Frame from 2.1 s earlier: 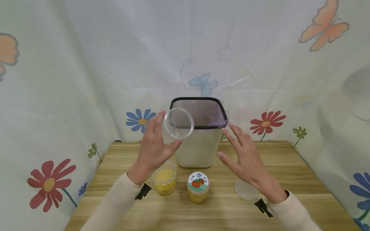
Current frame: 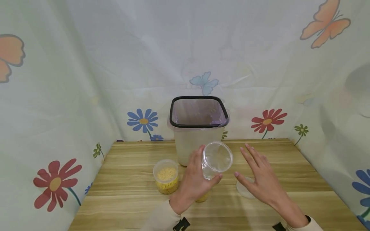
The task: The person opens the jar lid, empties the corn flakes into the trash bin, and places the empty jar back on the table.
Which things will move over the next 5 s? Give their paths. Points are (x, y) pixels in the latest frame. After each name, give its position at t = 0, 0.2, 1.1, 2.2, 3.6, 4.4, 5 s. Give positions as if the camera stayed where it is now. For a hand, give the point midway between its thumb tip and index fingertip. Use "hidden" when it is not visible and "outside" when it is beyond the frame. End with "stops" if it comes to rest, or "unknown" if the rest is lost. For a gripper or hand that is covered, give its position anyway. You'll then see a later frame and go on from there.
empty clear plastic jar: (216, 160) hidden (228, 163) (231, 167) (234, 169) (239, 167) (239, 167)
left hand: (216, 159) (219, 160) (227, 166) (232, 171) (232, 175) (235, 170) (237, 168)
right hand: (239, 159) (241, 159) (248, 166) (253, 172) stops

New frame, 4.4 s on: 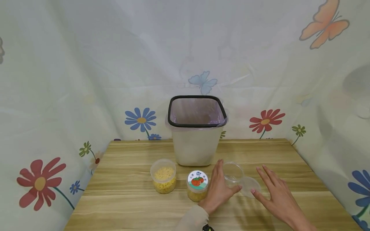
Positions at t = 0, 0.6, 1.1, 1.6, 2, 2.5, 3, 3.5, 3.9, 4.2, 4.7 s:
left hand: (233, 170) (235, 168) (231, 171) (223, 175) (216, 178) (208, 179) (201, 178) (201, 178) (200, 179) stops
right hand: (254, 176) (252, 175) (248, 174) (240, 172) (234, 173) (222, 176) (214, 177) (212, 176) unknown

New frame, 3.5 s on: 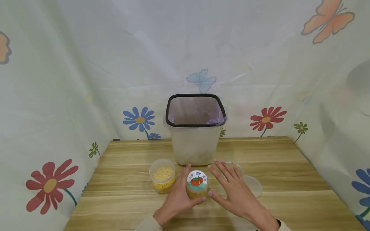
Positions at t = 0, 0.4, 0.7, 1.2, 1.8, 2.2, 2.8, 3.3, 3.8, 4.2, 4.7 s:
small clear jar of corn flakes: (197, 191) (197, 191) (196, 190) (196, 190) (192, 186) (190, 184) (190, 180) (190, 178) (189, 175) stops
jar lid with tomato label: (197, 180) (197, 180) (197, 181) (197, 181) (195, 178) (192, 176) (196, 173) stops
left hand: (200, 179) (199, 179) (199, 182) (200, 182) (198, 178) (196, 175) (199, 172) (201, 169) (200, 167) stops

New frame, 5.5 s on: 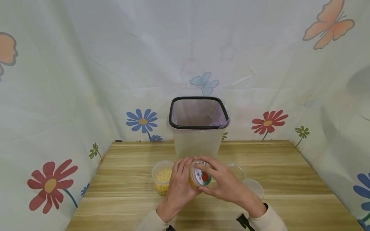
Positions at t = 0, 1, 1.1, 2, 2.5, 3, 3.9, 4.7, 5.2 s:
right hand: (199, 175) (198, 161) (198, 162) (197, 175) (196, 161) (198, 162) (197, 173) (197, 160) (195, 167)

